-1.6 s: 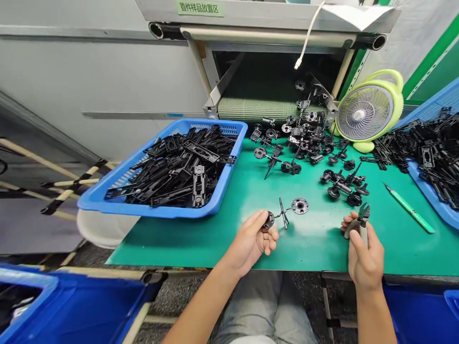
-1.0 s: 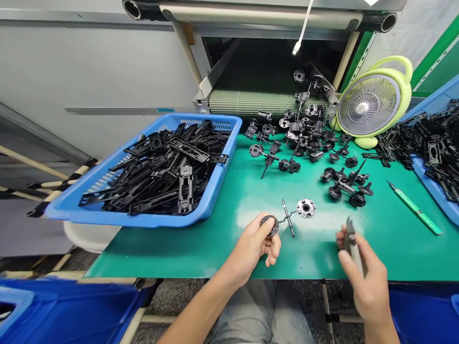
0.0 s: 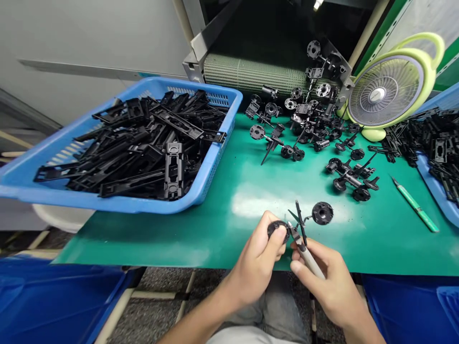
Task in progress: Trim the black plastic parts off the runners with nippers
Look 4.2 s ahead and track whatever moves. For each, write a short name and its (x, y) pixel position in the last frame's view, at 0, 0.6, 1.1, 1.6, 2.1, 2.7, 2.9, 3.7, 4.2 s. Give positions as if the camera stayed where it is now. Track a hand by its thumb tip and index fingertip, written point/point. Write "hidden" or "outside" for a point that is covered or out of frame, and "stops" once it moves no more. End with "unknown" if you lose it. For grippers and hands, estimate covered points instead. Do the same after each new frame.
grey-handled nippers: (303, 251) (358, 217) (352, 222) (317, 253) (312, 258) (308, 252) (307, 250) (348, 205) (364, 202)
black plastic runner: (301, 223) (289, 181) (290, 184) (289, 203) (303, 218) (307, 221) (306, 220) (294, 188) (294, 188)
black plastic disc: (278, 231) hidden hidden (274, 228) hidden hidden hidden (254, 220) hidden
black plastic disc: (322, 213) (307, 187) (289, 200) (291, 221) (281, 224) (285, 227) (285, 227) (264, 205) hidden
left hand: (287, 224)/(279, 240) (314, 204)/(306, 206) (294, 205)/(295, 189) (290, 222)/(291, 217) (281, 218)/(279, 216) (284, 224)/(286, 221) (282, 223)/(284, 220) (263, 197)/(267, 191) outside
right hand: (290, 262)/(290, 264) (363, 229)/(349, 215) (357, 236)/(339, 217) (315, 267)/(306, 243) (309, 271)/(305, 247) (301, 263)/(291, 248) (300, 259)/(290, 243) (350, 210)/(337, 205) (376, 208)/(358, 198)

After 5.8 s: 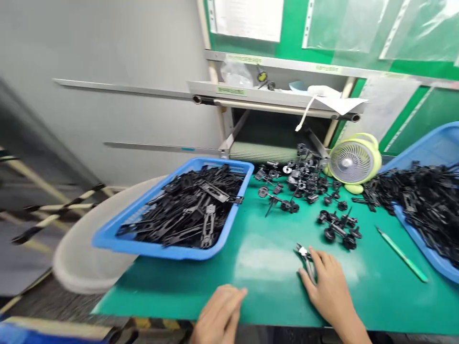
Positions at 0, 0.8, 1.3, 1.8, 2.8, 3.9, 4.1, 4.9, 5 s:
grey-handled nippers: (308, 262) (310, 263) (310, 263) (310, 263) hidden outside outside (359, 267) (355, 262)
pile of black molded parts on runners: (306, 179) (299, 179) (303, 201) (311, 206) (300, 204) stops
black plastic runner: hidden hidden (334, 187) (378, 187) (321, 256) (287, 273) (289, 276) (278, 266) (274, 263)
black plastic bracket: hidden hidden hidden hidden (299, 256) (263, 267) (269, 268) stops
black plastic bracket: hidden hidden hidden hidden (343, 257) (305, 273) (309, 279) (293, 276) (292, 277)
black plastic disc: hidden hidden hidden hidden (322, 280) (286, 295) (286, 299) (283, 253) (283, 253)
black plastic disc: hidden hidden hidden hidden (321, 231) (285, 255) (291, 258) (261, 274) (261, 275)
right hand: (303, 274)/(307, 253) (305, 188)/(309, 178) (335, 191)/(335, 188) (387, 192)/(394, 194) (338, 250)/(335, 255) outside outside (362, 287)/(355, 267) (357, 277)/(351, 259)

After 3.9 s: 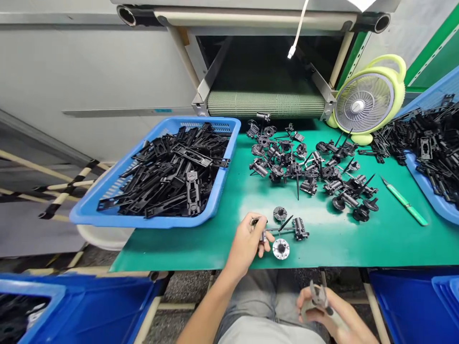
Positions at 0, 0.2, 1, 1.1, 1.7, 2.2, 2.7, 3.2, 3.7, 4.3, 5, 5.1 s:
grey-handled nippers: (323, 306) (322, 294) (357, 220) (353, 215) (358, 214) (357, 216) (355, 216) (360, 214) (321, 284) (325, 281) (345, 230) (341, 230)
black plastic runner: (282, 230) (284, 232) (273, 223) (268, 221) (290, 214) (282, 200) (275, 206) (259, 216) stops
black plastic bracket: (257, 226) (263, 227) (264, 228) (264, 229) (264, 230) (269, 229) (250, 232) (228, 235) (282, 279) (291, 278) (298, 215) (300, 213)
black plastic bracket: (300, 228) (304, 233) (288, 231) (288, 231) (286, 234) (278, 223) (256, 221) (239, 234) hidden hidden hidden hidden
black plastic disc: (281, 248) (282, 251) (277, 211) (277, 211) (302, 221) (292, 199) (287, 218) (258, 233) stops
black plastic disc: (280, 214) (286, 216) (257, 231) (257, 231) (278, 205) (272, 199) (266, 191) (251, 199) stops
left hand: (267, 215)/(265, 223) (272, 217)/(271, 225) (292, 243)/(283, 223) (290, 241)/(283, 225) (278, 238)/(279, 222) (276, 225)/(278, 224) (266, 210)/(262, 226) (237, 227)/(233, 246) (284, 265)/(289, 282) (295, 264)/(295, 286) (300, 211)/(294, 221) (296, 207)/(295, 219)
right hand: (344, 324)/(308, 295) (338, 312)/(312, 284) (358, 238)/(352, 220) (354, 229)/(349, 213) (359, 225)/(352, 211) (359, 226)/(352, 209) (360, 225)/(352, 212) (361, 225)/(353, 209) (323, 289)/(313, 261) (327, 286)/(311, 262) (337, 232)/(335, 220) (335, 235)/(334, 220)

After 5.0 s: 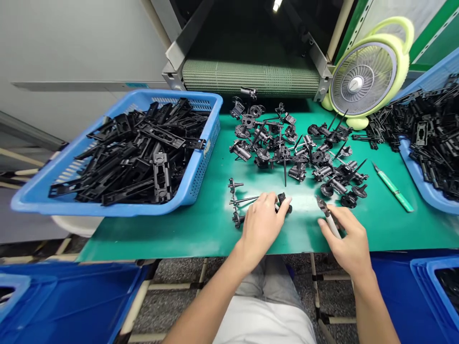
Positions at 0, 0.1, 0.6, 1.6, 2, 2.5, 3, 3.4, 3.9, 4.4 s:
grey-handled nippers: (330, 218) (326, 218) (295, 269) (299, 266) (329, 223) (335, 224) (341, 226) (339, 223) (277, 260) (272, 256)
black plastic runner: (240, 202) (240, 202) (240, 202) (240, 202) (240, 202) (240, 202) (240, 202) (238, 201) (271, 230) (270, 237)
black plastic bracket: (282, 203) (283, 201) (265, 202) (265, 202) (272, 199) outside hidden hidden hidden hidden
black plastic disc: (237, 220) (237, 220) (237, 220) (237, 220) (237, 220) (237, 220) (237, 220) (229, 212) (250, 232) (252, 239)
black plastic disc: (233, 184) (233, 184) (233, 184) (233, 184) (233, 184) (233, 184) (233, 184) (233, 187) (290, 225) (288, 231)
left hand: (284, 199)/(279, 209) (280, 195)/(278, 207) (259, 211)/(276, 244) (270, 217)/(276, 240) (281, 207)/(277, 196) outside (177, 285)/(183, 261) (233, 212)/(234, 201) (233, 224)/(252, 227) (233, 231)/(255, 232)
right hand: (321, 220)/(320, 208) (320, 223)/(320, 208) (299, 272)/(290, 252) (308, 266)/(295, 254) (320, 224)/(324, 213) unknown

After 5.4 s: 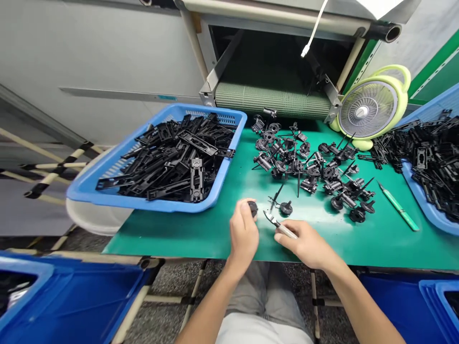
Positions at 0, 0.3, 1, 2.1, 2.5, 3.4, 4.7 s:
grey-handled nippers: (280, 226) (337, 218) (327, 247) (292, 269) (292, 268) (297, 252) (354, 223)
black plastic runner: (275, 199) (275, 199) (288, 213) (288, 232) (287, 233) (292, 225) (304, 209)
black plastic disc: (252, 208) (262, 238) hidden hidden hidden hidden hidden
black plastic disc: (285, 208) (285, 208) (274, 213) (269, 241) (268, 243) (276, 234) hidden
left hand: (243, 203)/(254, 204) (259, 223)/(265, 230) (272, 205)/(274, 213) (261, 234)/(272, 245) (260, 240)/(272, 245) (270, 229)/(278, 238) (341, 235)/(340, 232)
right hand: (278, 238)/(283, 245) (338, 228)/(326, 222) (324, 253)/(311, 243) (287, 278)/(280, 278) (286, 281)/(278, 277) (286, 262)/(287, 263) (368, 221)/(354, 213)

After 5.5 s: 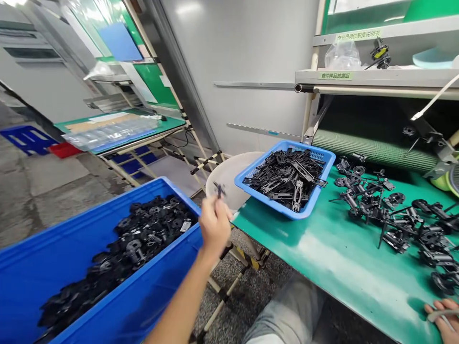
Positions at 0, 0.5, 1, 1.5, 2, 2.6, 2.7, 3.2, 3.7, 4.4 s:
grey-handled nippers: outside (458, 305) outside outside outside outside outside outside outside (404, 309)
black plastic runner with discs: hidden hidden (363, 185) (380, 220) (359, 251) (360, 239) (360, 239) (386, 238) (379, 244) (355, 217)
black plastic bracket: hidden hidden (350, 182) (357, 223) (338, 235) (329, 241) (348, 264) hidden hidden hidden
black plastic bracket: hidden hidden hidden (409, 216) (388, 258) (376, 252) (376, 252) (371, 238) (355, 234) (349, 256)
left hand: (220, 202)/(223, 198) (338, 244)/(333, 235) (366, 179)/(357, 178) (369, 220)/(356, 218) (351, 235)/(342, 240) (342, 240)/(336, 238) (368, 271)/(358, 266) (379, 245)/(375, 246) (358, 231)/(356, 238) (352, 249)/(357, 262)

